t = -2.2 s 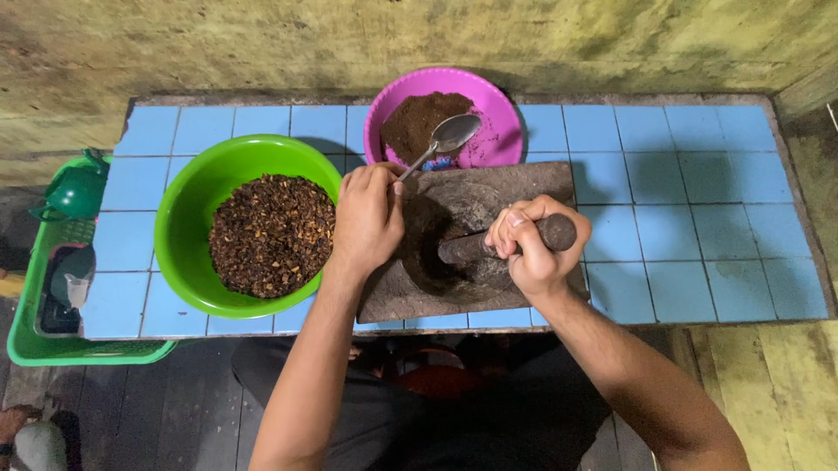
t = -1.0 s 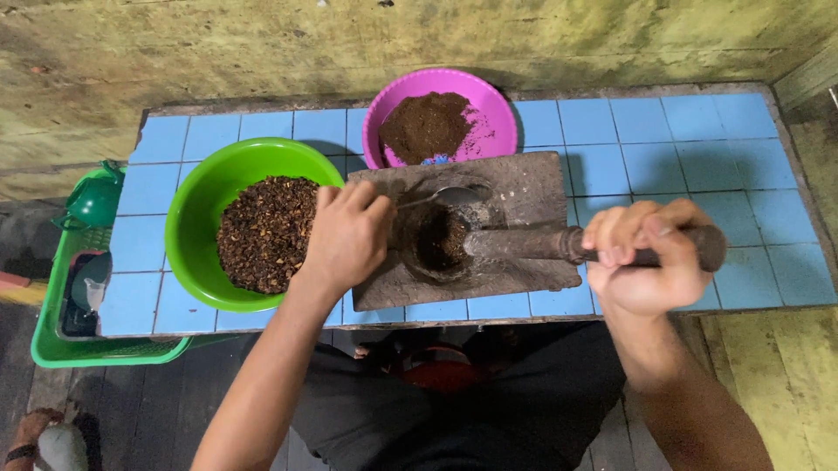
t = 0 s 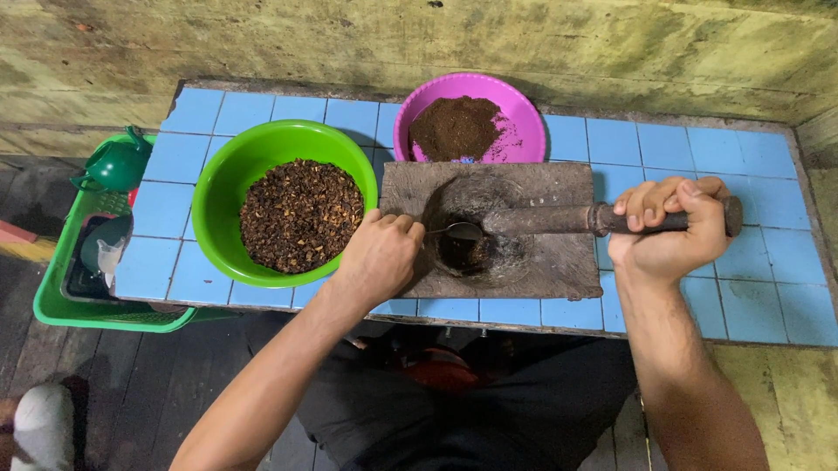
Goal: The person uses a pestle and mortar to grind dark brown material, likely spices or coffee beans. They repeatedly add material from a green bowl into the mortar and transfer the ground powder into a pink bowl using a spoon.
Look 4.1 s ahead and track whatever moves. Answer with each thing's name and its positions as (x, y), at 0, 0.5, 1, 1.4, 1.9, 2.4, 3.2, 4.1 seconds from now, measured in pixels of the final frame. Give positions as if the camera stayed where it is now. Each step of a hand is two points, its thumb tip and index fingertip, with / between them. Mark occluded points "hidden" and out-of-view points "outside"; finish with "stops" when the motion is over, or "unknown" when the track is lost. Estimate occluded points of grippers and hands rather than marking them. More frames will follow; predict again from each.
long dark pestle: (600, 218) (604, 225) (606, 226) (619, 226) (628, 226) (632, 228) (631, 234) (630, 236)
metal spoon: (439, 232) (444, 229) (451, 226) (450, 239) (469, 214) (465, 217) (474, 251) hidden
left hand: (404, 251)/(411, 244) (406, 249)/(414, 244) (413, 244)/(420, 241) (403, 251)/(409, 251) (463, 212)/(451, 208) (446, 219)/(436, 212) (444, 279)/(441, 270) (436, 259)/(431, 251)
right hand: (683, 193)/(675, 214) (696, 196)/(687, 216) (698, 200)/(690, 221) (710, 205)/(700, 226) (718, 210)/(707, 228) (725, 213)/(713, 232) (723, 217)/(712, 238) (722, 219)/(711, 240)

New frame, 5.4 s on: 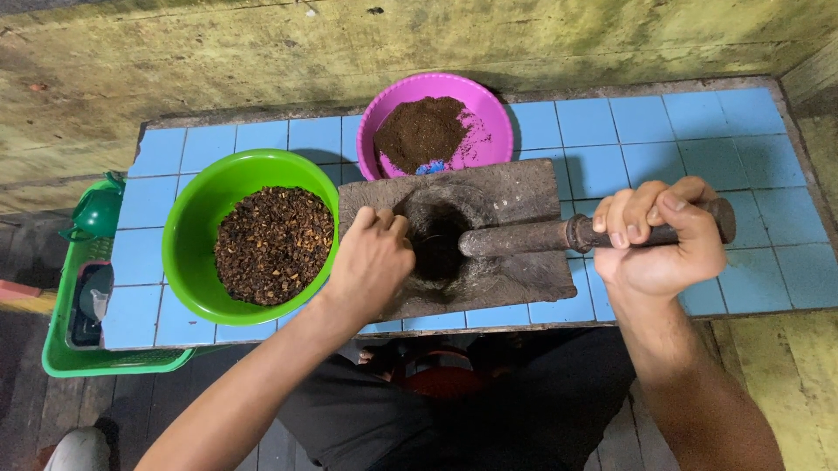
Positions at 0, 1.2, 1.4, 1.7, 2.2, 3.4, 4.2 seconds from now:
long dark pestle: (580, 234) (573, 242) (575, 238) (565, 223) (473, 231) (456, 257) (472, 236)
metal spoon: hidden hidden hidden (393, 195) (376, 128) (391, 139) (396, 139)
left hand: (399, 264)/(395, 260) (400, 264)/(396, 265) (371, 257)/(373, 242) (340, 242)/(341, 232) (365, 179)/(374, 175) (372, 187)/(379, 179) (373, 189)/(383, 180)
right hand: (668, 207)/(661, 229) (660, 214)/(654, 236) (665, 211)/(660, 233) (653, 190)/(651, 214) (486, 194)/(495, 218) (461, 243)/(474, 275) (490, 187)/(496, 217)

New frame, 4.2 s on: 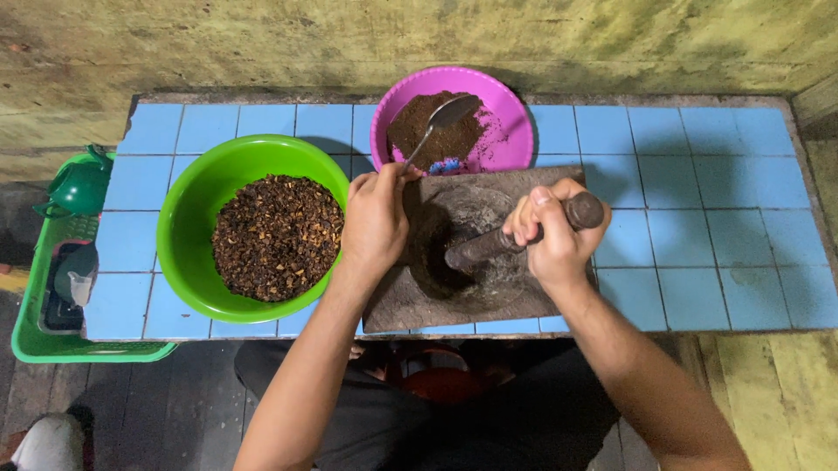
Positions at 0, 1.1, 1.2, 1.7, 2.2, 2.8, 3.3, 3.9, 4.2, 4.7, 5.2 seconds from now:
long dark pestle: (511, 238) (521, 231) (522, 235) (574, 259) (499, 264) (508, 233) (523, 251) (497, 240) (518, 219) (533, 222) (528, 228)
left hand: (401, 182)/(412, 173) (399, 180)/(410, 172) (399, 180)/(412, 171) (400, 181)/(411, 173) (402, 180)/(413, 170) (402, 179)/(410, 171) (404, 181)/(415, 173) (404, 180)/(416, 172) (403, 180)/(415, 170) (399, 168)/(413, 163) (405, 163)/(419, 157)
right hand: (535, 189)/(537, 221) (549, 177)/(550, 211) (555, 183)/(553, 218) (657, 239)/(644, 283) (503, 243)/(505, 273) (531, 180)/(515, 227) (555, 212)/(554, 239) (489, 211)/(504, 246) (531, 171)/(536, 204) (565, 180)/(556, 207) (558, 190)/(550, 216)

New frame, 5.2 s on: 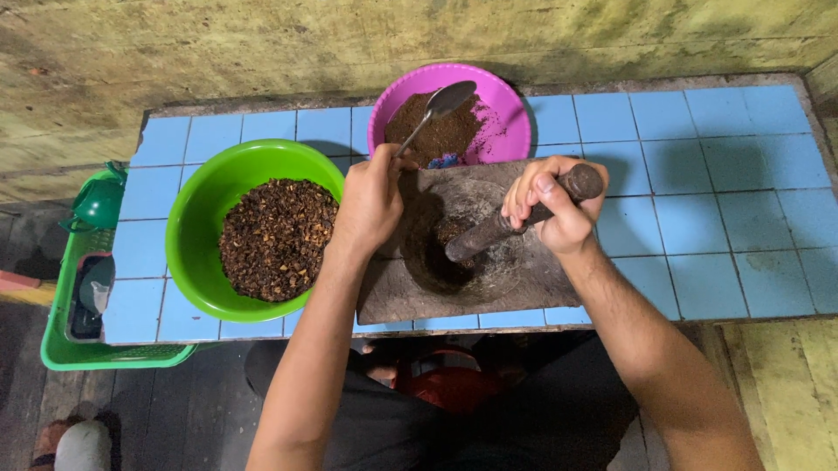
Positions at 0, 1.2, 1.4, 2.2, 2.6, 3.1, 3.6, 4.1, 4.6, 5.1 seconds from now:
long dark pestle: (513, 218) (513, 207) (515, 211) (502, 226) (502, 233) (566, 235) (497, 248) (551, 235) (490, 228) (566, 232)
metal spoon: (426, 118) (367, 133) (370, 130) (429, 122) (431, 124) (430, 124) (434, 129) stops
left hand: (395, 162)/(408, 155) (355, 187)/(369, 179) (356, 185)/(372, 176) (400, 168)/(410, 164) (400, 167)/(409, 164) (404, 170)/(408, 166) (404, 172)/(413, 170) stops
right hand: (539, 179)/(535, 205) (553, 157)/(547, 180) (556, 165)/(549, 190) (519, 187)/(529, 220) (525, 199)/(530, 231) (655, 209)/(648, 224) (512, 219)/(501, 245) (641, 194)/(639, 219) (485, 188)/(494, 220) (656, 195)/(652, 227)

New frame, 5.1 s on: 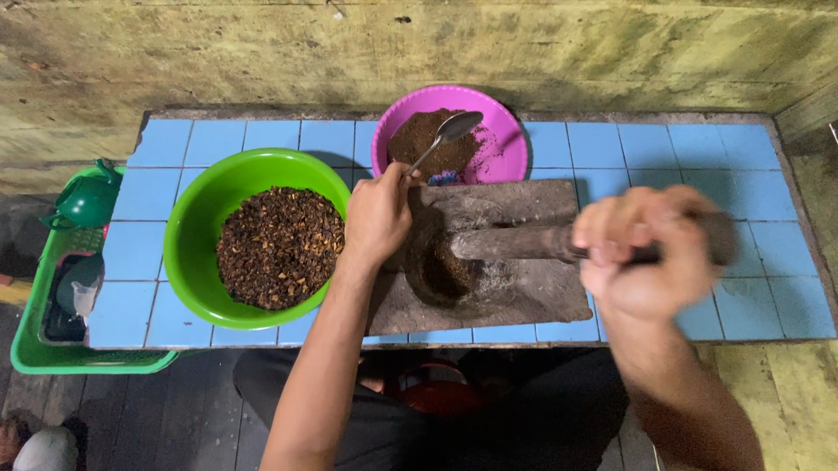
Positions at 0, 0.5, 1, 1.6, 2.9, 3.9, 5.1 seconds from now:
long dark pestle: (570, 243) (498, 259) (572, 257) (510, 256) (566, 251) (576, 257) (501, 266)
right hand: (658, 212)/(653, 242) (504, 233)/(515, 267) (673, 240)/(662, 258) (532, 228)/(534, 255) (656, 233)/(641, 251) (673, 234)/(666, 257) (510, 241)/(518, 271)

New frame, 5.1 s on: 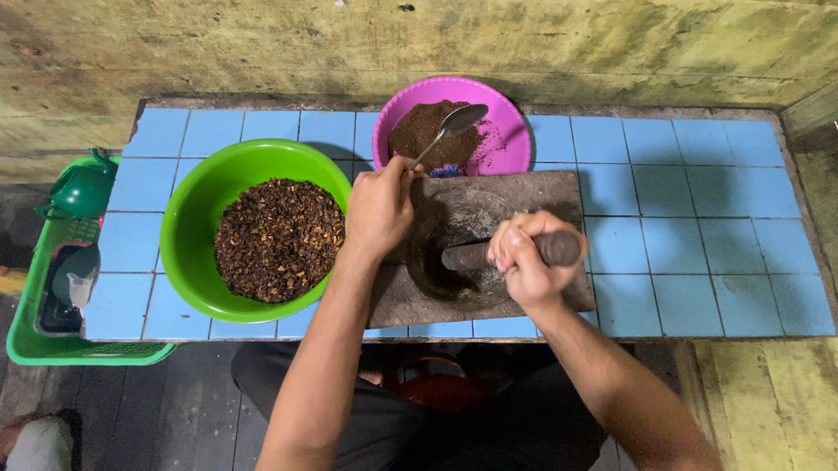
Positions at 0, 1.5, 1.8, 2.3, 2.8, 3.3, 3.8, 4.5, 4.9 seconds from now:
long dark pestle: (499, 254) (557, 243) (518, 244) (521, 249) (500, 264) (534, 250) (492, 237) (574, 229) (495, 234)
right hand: (508, 229)/(515, 259) (622, 214)/(618, 239) (546, 211)/(525, 251) (557, 218)/(557, 237) (510, 254)/(519, 276) (578, 225)/(578, 238) (489, 207)/(501, 230) (661, 192)/(664, 217) (485, 194)/(488, 215)

